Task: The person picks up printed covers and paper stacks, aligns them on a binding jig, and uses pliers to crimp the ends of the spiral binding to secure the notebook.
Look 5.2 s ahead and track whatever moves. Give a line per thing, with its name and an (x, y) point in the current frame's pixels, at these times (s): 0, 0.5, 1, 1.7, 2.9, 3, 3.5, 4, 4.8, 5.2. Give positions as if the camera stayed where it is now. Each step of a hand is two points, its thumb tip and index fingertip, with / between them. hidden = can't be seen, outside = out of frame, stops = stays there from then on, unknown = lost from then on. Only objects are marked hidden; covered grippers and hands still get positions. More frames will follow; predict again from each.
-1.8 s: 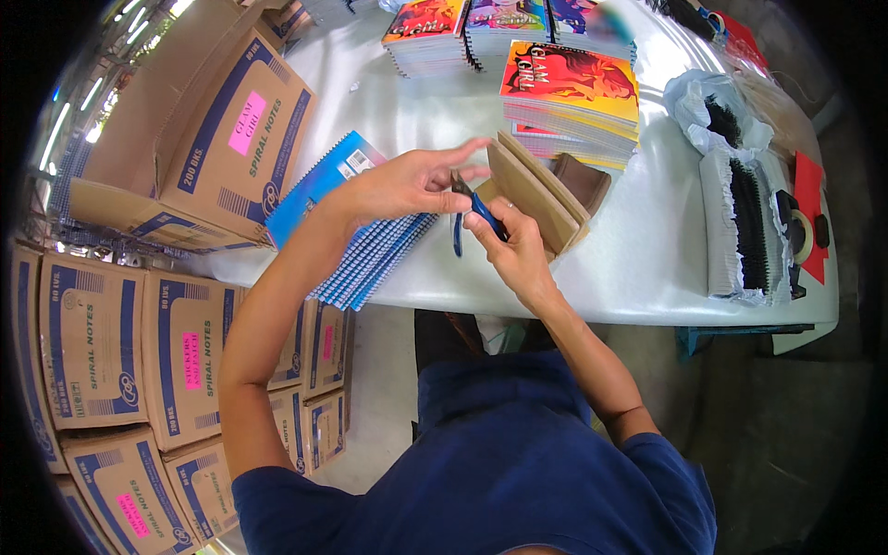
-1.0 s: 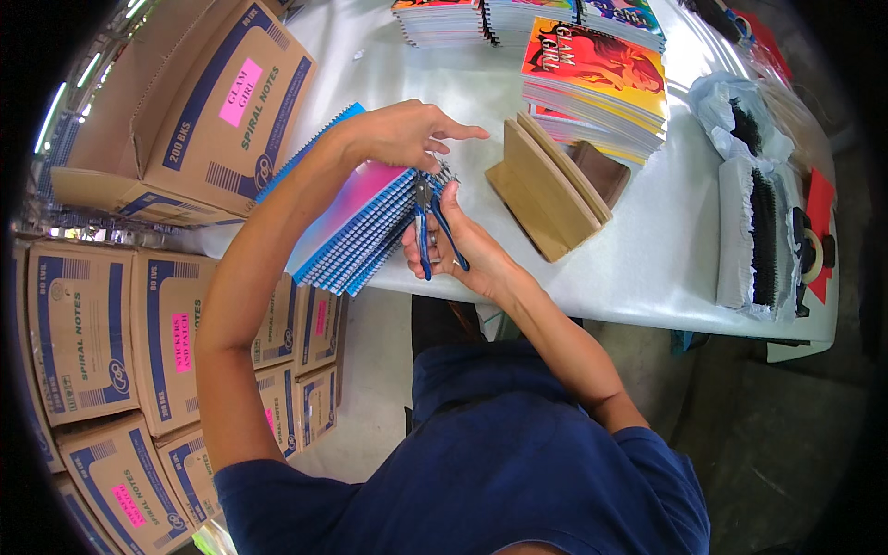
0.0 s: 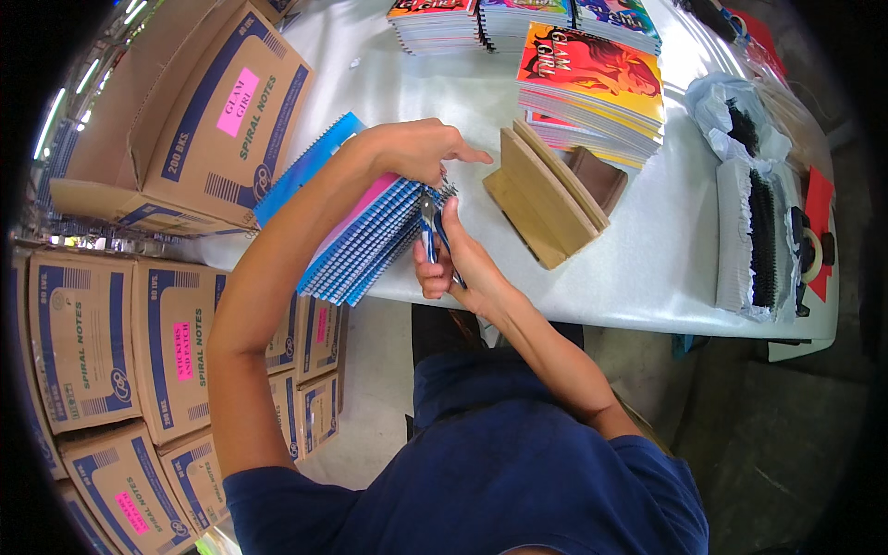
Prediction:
blue-handled pliers: (433, 233) (435, 237) (438, 240) (437, 247) (441, 252) (442, 248) (444, 244) (448, 236) (449, 244) (454, 241)
stack of blue and pink spiral notebooks: (354, 211) (352, 212) (354, 212) (349, 211) (346, 210) (345, 210) (343, 208) (342, 207) (336, 205) (338, 200)
left hand: (430, 182)/(490, 161) (432, 182)/(490, 161) (431, 180)/(486, 158) (435, 187)/(480, 167) (434, 186)/(493, 163) (435, 188)/(494, 162) (438, 186)/(493, 160) (441, 187)/(493, 162) (442, 194)/(487, 165) (449, 197)/(491, 165)
right hand: (457, 198)/(415, 259) (460, 200)/(416, 260) (460, 201)/(414, 257) (460, 203)/(416, 259) (460, 211)/(418, 265) (461, 209)/(418, 263) (463, 203)/(425, 256) (462, 200)/(433, 248) (462, 206)/(430, 254) (463, 207)/(441, 251)

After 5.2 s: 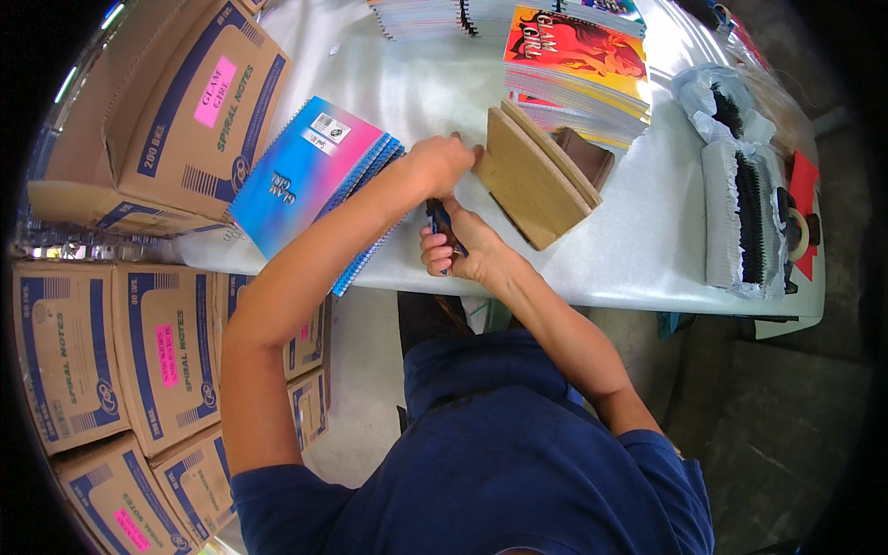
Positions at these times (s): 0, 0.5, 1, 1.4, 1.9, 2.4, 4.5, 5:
blue-handled pliers: (441, 225) (653, 202) (638, 209) (638, 209) (638, 209) (638, 209) (473, 133) (363, 145)
stack of blue and pink spiral notebooks: (319, 189) (316, 192) (316, 192) (316, 192) (316, 192) (316, 192) (284, 192) (296, 183)
brown binding jig: (537, 173) (537, 173) (537, 173) (537, 173) (566, 175) (576, 194) (568, 204) (568, 204)
bunch of spiral wire offcuts: hidden (464, 190) (394, 175) (432, 249) (492, 220) (459, 223) hidden hidden
left hand: (433, 182)/(474, 148) (436, 169)/(481, 130) (417, 184)/(420, 125) (443, 241)/(452, 202) (473, 246)/(499, 222) (462, 229)/(427, 183) (305, 208)/(288, 181) (341, 178)/(331, 154)
right hand: (447, 191)/(427, 237) (637, 203)/(657, 202) (470, 202)/(448, 182) (402, 152)/(373, 139) (447, 187)/(422, 177) (465, 250)/(456, 198) (473, 159)/(454, 118) (387, 137)/(353, 148)

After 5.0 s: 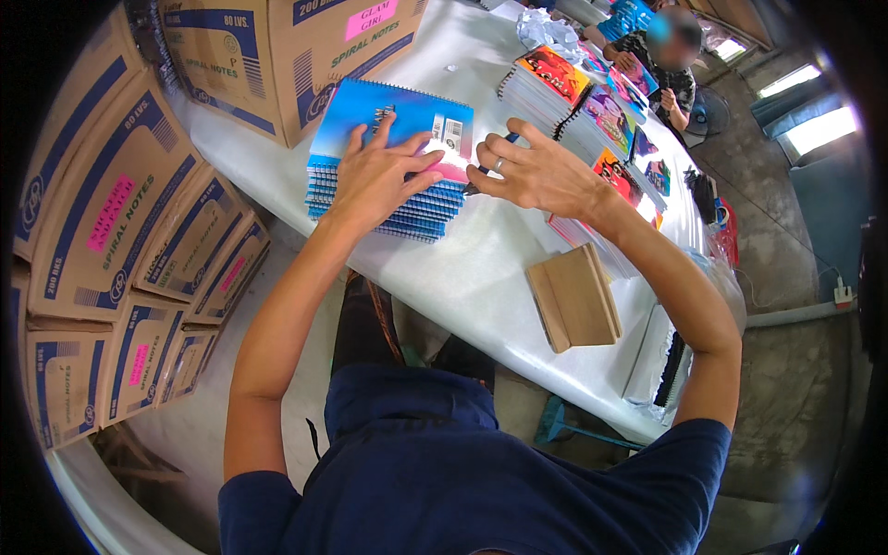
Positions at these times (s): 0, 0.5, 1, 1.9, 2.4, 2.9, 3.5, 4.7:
blue-handled pliers: (486, 172) (485, 191) (482, 198) (481, 198) (472, 212) (469, 217) (473, 209) (462, 215)
left hand: (437, 178)/(437, 152) (437, 191)/(440, 151) (434, 197)/(439, 150) (429, 210)/(444, 155) (427, 209)/(444, 154) (428, 216)/(447, 160) (426, 217)/(449, 159) (419, 230)/(446, 168)
right hand: (504, 180)/(479, 168) (500, 196)/(491, 177) (506, 212)/(501, 195) (496, 215)/(474, 184) (497, 227)/(490, 211) (494, 227)/(482, 213) (497, 215)/(477, 207) (478, 229)/(461, 219)

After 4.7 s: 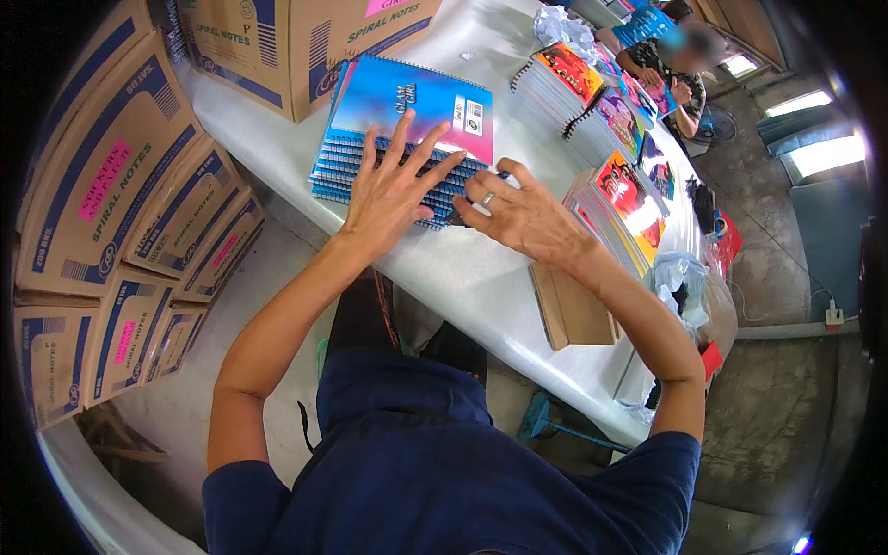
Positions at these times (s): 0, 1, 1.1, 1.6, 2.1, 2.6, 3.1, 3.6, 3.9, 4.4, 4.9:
blue-handled pliers: (475, 204) (475, 210) (477, 208) (458, 221) (476, 213) (469, 212) (470, 213) (471, 215) (450, 227) (533, 231) (533, 233)
left hand: (426, 216)/(462, 155) (425, 216)/(463, 152) (426, 217)/(463, 152) (424, 216)/(462, 153) (428, 222)/(464, 161) (427, 225)/(462, 162) (427, 222)/(461, 162) (422, 231)/(458, 173) (421, 230)/(455, 174) (392, 240)/(343, 190) (354, 213)/(347, 202)
right hand: (490, 219)/(473, 208) (482, 225)/(474, 198) (488, 218)/(467, 194) (486, 234)/(489, 227) (489, 219)/(473, 211) (483, 227)/(464, 213) (482, 235)/(479, 232) (481, 225)/(457, 216) (475, 238)/(470, 229) (513, 242)/(533, 225) (488, 92)/(447, 109)

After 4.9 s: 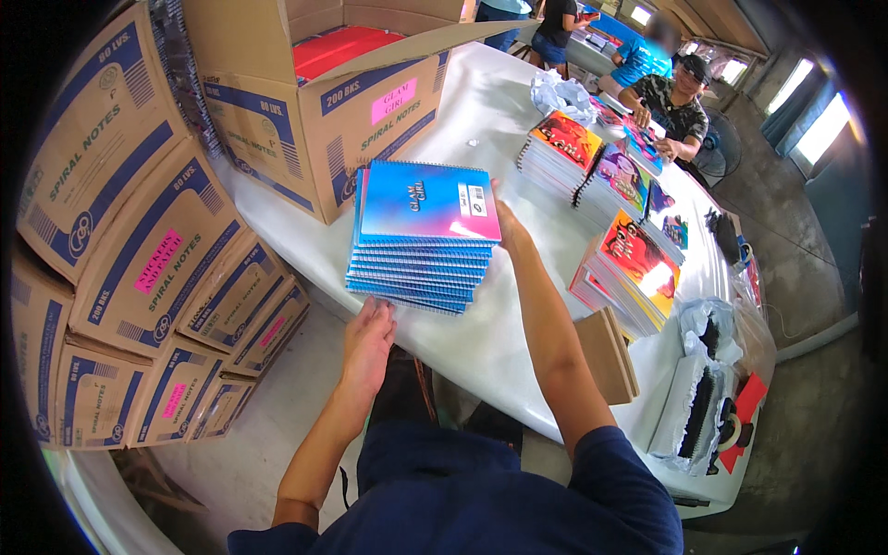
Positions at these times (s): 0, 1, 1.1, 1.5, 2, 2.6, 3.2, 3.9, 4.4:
blue-handled pliers: (545, 308) (544, 312) (544, 312) (544, 312) (544, 312) (530, 298) (539, 306) (518, 296) (532, 310)
stack of blue and pink spiral notebooks: (423, 228) (415, 283) (415, 282) (406, 255) (425, 250) (421, 270) (410, 258) (416, 257) (421, 269)
left hand: (383, 305)/(378, 294) (402, 206)/(400, 226) (403, 206)/(400, 227) (395, 198)/(391, 214) (454, 176)/(455, 155) (479, 282)/(469, 252) (525, 257)/(470, 259) (530, 271)/(473, 273) (491, 283)/(487, 250)
right hand: (493, 178)/(462, 198) (401, 391)/(405, 370) (408, 405)/(414, 372) (358, 316)/(372, 273) (390, 313)/(400, 285) (527, 304)/(537, 291) (457, 297)/(467, 300) (515, 308)/(525, 293) (535, 315)/(516, 306)

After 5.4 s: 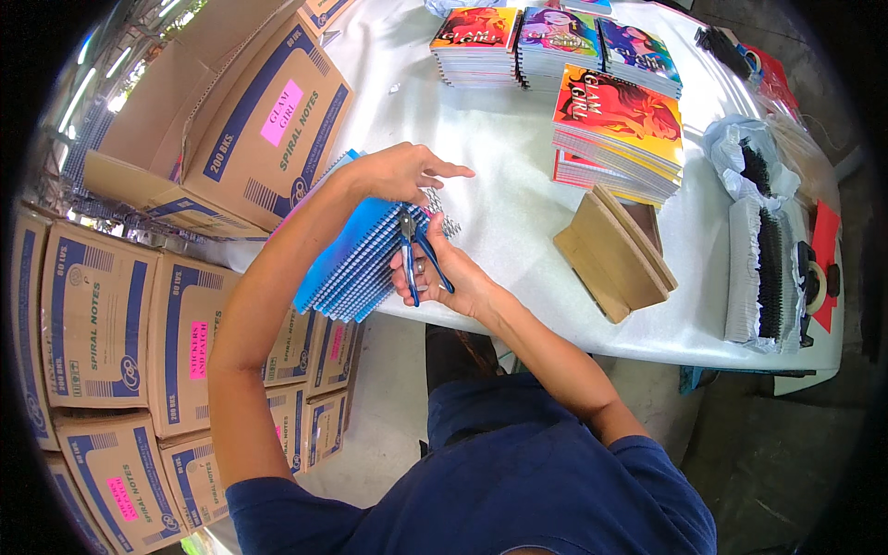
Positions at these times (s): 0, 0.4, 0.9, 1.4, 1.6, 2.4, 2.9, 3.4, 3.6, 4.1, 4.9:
blue-handled pliers: (415, 247) (417, 247) (427, 248) (427, 257) (429, 255) (802, 224) (796, 212) (784, 196) (768, 176) (462, 292) (430, 255)
stack of blue and pink spiral notebooks: (358, 241) (355, 242) (354, 240) (354, 240) (355, 240) (365, 224) (360, 230) (362, 224) (357, 233) stops
left hand: (418, 208)/(473, 174) (420, 205)/(474, 171) (422, 197)/(476, 181) (429, 211)/(479, 193) (430, 210)/(479, 194) (445, 209)/(483, 205) (428, 221)/(459, 206) (447, 218)/(471, 209) (435, 219)/(468, 210) (434, 217)/(470, 203) (426, 221)/(462, 205)
right hand: (442, 209)/(398, 266) (440, 216)/(402, 271) (454, 211)/(407, 261) (451, 224)/(408, 275) (451, 217)/(413, 267) (832, 237)/(790, 204) (818, 212)/(790, 195) (810, 194)/(775, 167) (792, 175)/(755, 152) (477, 263)/(442, 305) (442, 227)/(418, 271)

